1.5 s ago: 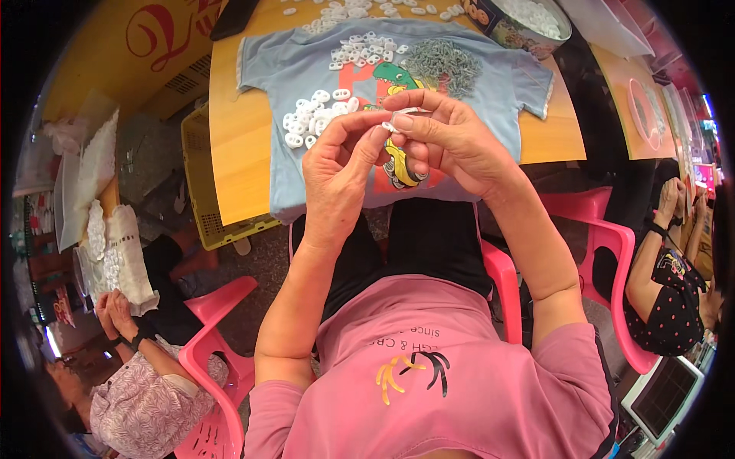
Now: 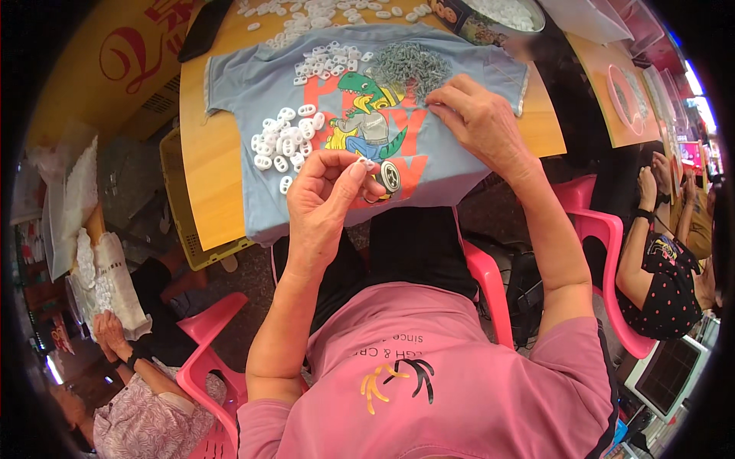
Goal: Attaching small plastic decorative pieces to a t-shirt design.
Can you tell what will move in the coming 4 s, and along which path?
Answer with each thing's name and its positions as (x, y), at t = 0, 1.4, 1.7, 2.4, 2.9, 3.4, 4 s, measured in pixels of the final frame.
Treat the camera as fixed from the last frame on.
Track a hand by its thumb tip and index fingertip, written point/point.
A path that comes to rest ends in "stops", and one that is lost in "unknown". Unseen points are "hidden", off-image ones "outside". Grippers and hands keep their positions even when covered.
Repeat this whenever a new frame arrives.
small metal spring clip: hidden hidden hidden hidden hidden (384, 126) (371, 156)
right hand: (439, 108)/(438, 99) (443, 108)/(449, 102) (437, 119)/(438, 110) (447, 117)/(451, 110) (445, 113)/(448, 105) (407, 135)/(396, 119) (377, 150)/(371, 151)

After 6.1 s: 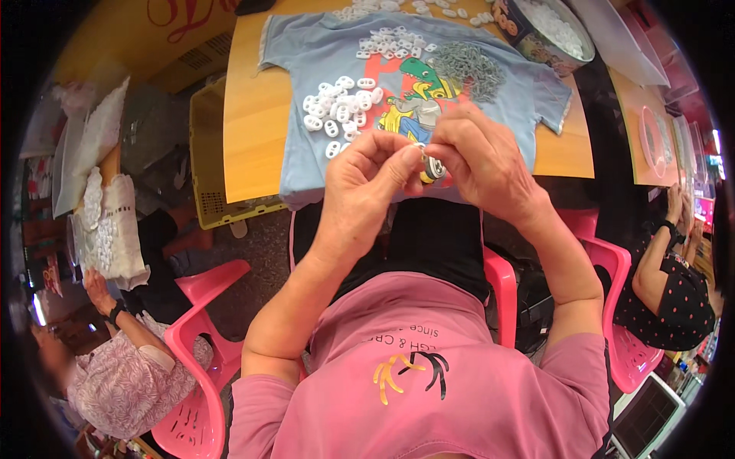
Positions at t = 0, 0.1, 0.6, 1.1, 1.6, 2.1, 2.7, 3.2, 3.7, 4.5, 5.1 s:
small white plastic insert: (419, 146) (422, 153) (362, 174) (295, 178) (321, 152) (370, 133) (375, 131) (369, 133) hidden hidden hidden
small metal spring clip: (424, 147) (426, 154) (358, 166) (303, 179) (329, 156) (380, 138) hidden hidden hidden hidden hidden
white oval plastic shell: (345, 147) (345, 147) (345, 147) (344, 154) (361, 130) (383, 125) (387, 120) (373, 127) (366, 151) (202, 119) hidden
left hand: (414, 150)/(414, 149) (421, 160)/(419, 160) (359, 183)/(361, 177) (289, 185)/(293, 179) (316, 160)/(320, 156) (368, 142)/(367, 137) (374, 139)/(372, 136) (369, 138)/(368, 139) (369, 160)/(394, 137) (215, 116)/(206, 107) (336, 132)/(334, 110)
right hand: (430, 147)/(440, 137) (426, 157)/(439, 149) (376, 166)/(379, 171) (363, 154)/(359, 144) (375, 132)/(366, 122) (398, 127)/(390, 112) (404, 126)/(400, 106) (387, 138)/(381, 121) (388, 148)/(385, 94) (430, 108)/(420, 94) (363, 50)/(359, 47)

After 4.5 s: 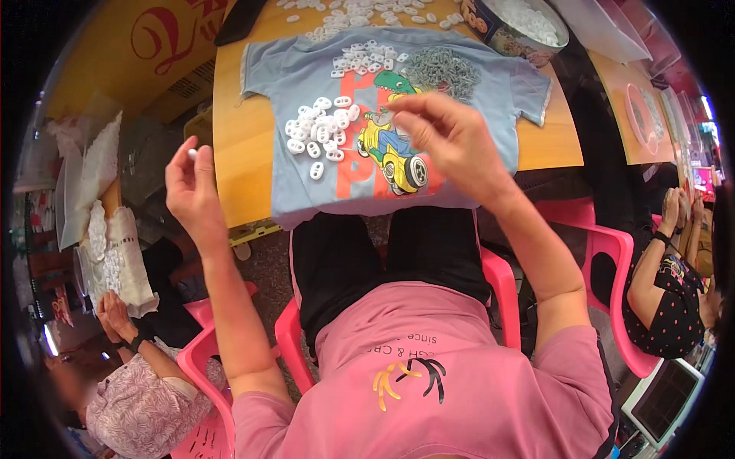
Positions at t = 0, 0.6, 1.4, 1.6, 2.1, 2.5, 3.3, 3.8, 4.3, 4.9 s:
small white plastic insert: hidden hidden (342, 58) (367, 91) (406, 163) (391, 169) (395, 173) (397, 175) (396, 173) (405, 159)
left hand: (204, 149)/(195, 140) (315, 155)/(311, 134) (337, 144)/(341, 130) (352, 122)/(355, 107) (403, 171)/(400, 159) (392, 173)/(388, 165) (392, 176)/(392, 170) (394, 179)/(394, 173) (393, 176)/(396, 173) (401, 159)/(401, 161)
right hand: (402, 120)/(392, 107) (338, 69)/(333, 66) (348, 60)/(343, 49) (373, 92)/(365, 86) (419, 162)/(415, 146) (473, 126)/(476, 121) (465, 115)/(464, 109) (463, 117)/(468, 114) (460, 121)/(469, 117) (456, 117)/(445, 107)

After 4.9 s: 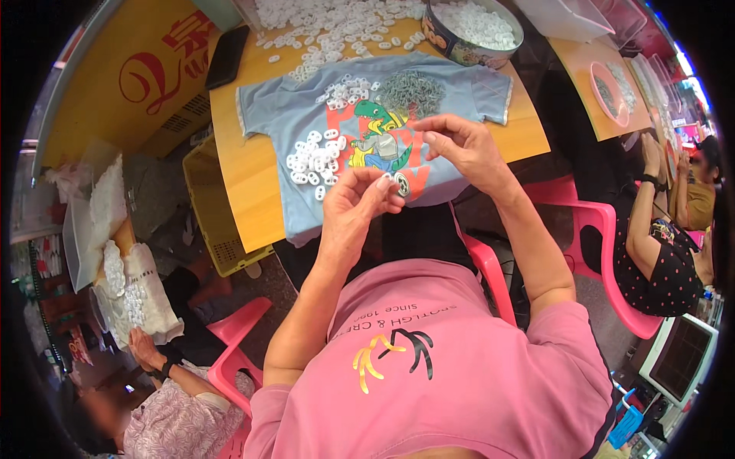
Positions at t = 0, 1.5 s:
small white plastic insert: (388, 177) (371, 152)
small metal spring clip: (410, 129) (378, 147)
left hand: (385, 178)/(386, 178) (368, 158)/(367, 155)
right hand: (426, 135)/(416, 127) (388, 146)/(380, 141)

